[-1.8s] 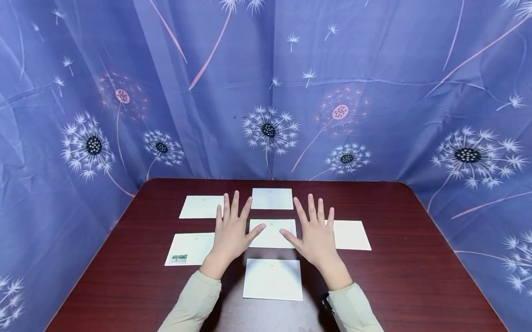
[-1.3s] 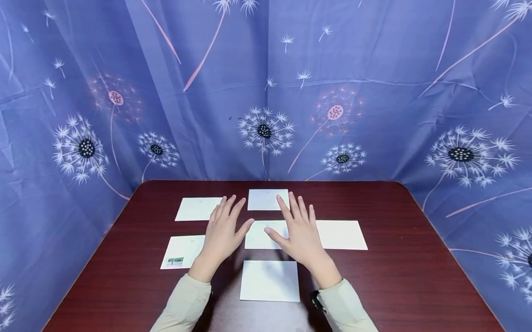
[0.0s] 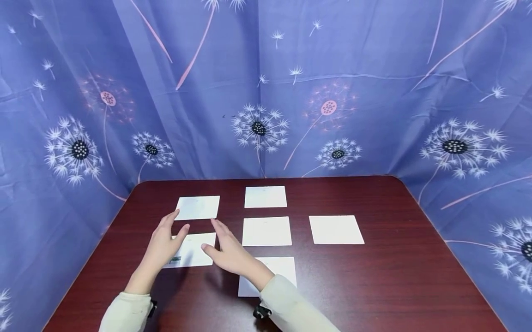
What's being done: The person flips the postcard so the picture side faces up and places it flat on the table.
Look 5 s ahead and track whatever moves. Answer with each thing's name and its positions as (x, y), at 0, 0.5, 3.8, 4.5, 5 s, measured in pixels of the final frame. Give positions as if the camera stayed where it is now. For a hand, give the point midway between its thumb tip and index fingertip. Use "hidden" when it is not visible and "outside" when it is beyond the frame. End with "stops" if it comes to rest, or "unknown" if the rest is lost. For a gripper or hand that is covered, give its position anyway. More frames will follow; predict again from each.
green postcard with white back: (188, 250) (188, 250) (188, 250) (185, 241) (185, 236)
left hand: (184, 218) (173, 228) (167, 246) (164, 237) (165, 236)
right hand: (210, 231) (209, 236) (215, 242) (214, 240) (212, 237)

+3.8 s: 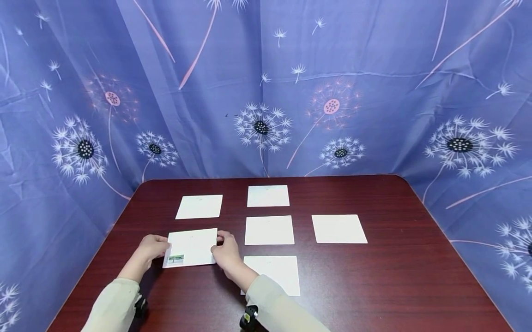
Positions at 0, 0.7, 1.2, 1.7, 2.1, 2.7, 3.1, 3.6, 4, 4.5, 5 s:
green postcard with white back: (191, 248) (189, 240) (188, 235) (189, 233) (191, 235) (192, 243) (192, 249) stops
left hand: (171, 244) (168, 236) (168, 235) (167, 233) (169, 238) (172, 244) (173, 249) (172, 250) (172, 251) (174, 245) (180, 214)
right hand: (218, 241) (217, 238) (215, 236) (216, 234) (217, 236) (218, 244) (219, 249) (222, 251) (221, 251) (217, 242) (218, 210)

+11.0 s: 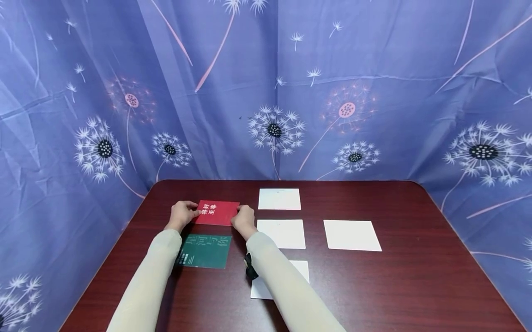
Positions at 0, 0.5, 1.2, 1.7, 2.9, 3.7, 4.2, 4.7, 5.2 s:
left hand: (200, 208) (200, 209) (196, 205) (208, 197) (246, 235) (253, 265) (255, 273) stops
right hand: (239, 212) (238, 212) (233, 210) (236, 204) (304, 221) (321, 259) (318, 269) (316, 271) (313, 267)

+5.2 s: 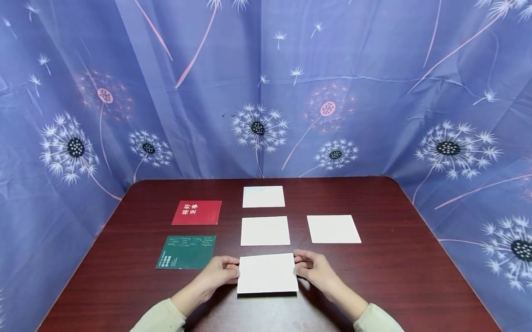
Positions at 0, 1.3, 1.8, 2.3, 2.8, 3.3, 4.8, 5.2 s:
blue postcard with two large characters: (268, 273) (268, 254) (267, 259) (267, 264) (265, 268) stops
left hand: (242, 269) (243, 256) (244, 256) (243, 262) (242, 265) (242, 267) (243, 254) (243, 230)
right hand: (297, 261) (298, 255) (298, 254) (294, 259) (293, 264) (293, 266) (294, 251) (290, 225)

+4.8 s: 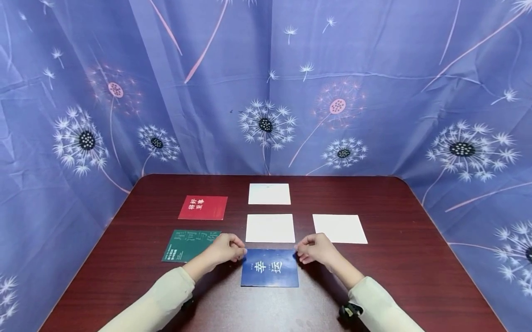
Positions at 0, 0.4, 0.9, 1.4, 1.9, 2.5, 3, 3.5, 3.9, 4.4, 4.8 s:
blue postcard with lines of text: (270, 228) (270, 228) (270, 228) (270, 228) (270, 227) (272, 225) (272, 225) (272, 217) (272, 214) (268, 217) (268, 219)
left hand: (248, 251) (249, 227) (248, 224) (250, 225) (247, 221) (249, 219) (251, 220) (252, 215) (250, 214) (247, 218) (248, 218)
right hand: (299, 249) (296, 223) (300, 223) (299, 225) (297, 224) (298, 221) (299, 221) (298, 217) (299, 215) (296, 217) (295, 218)

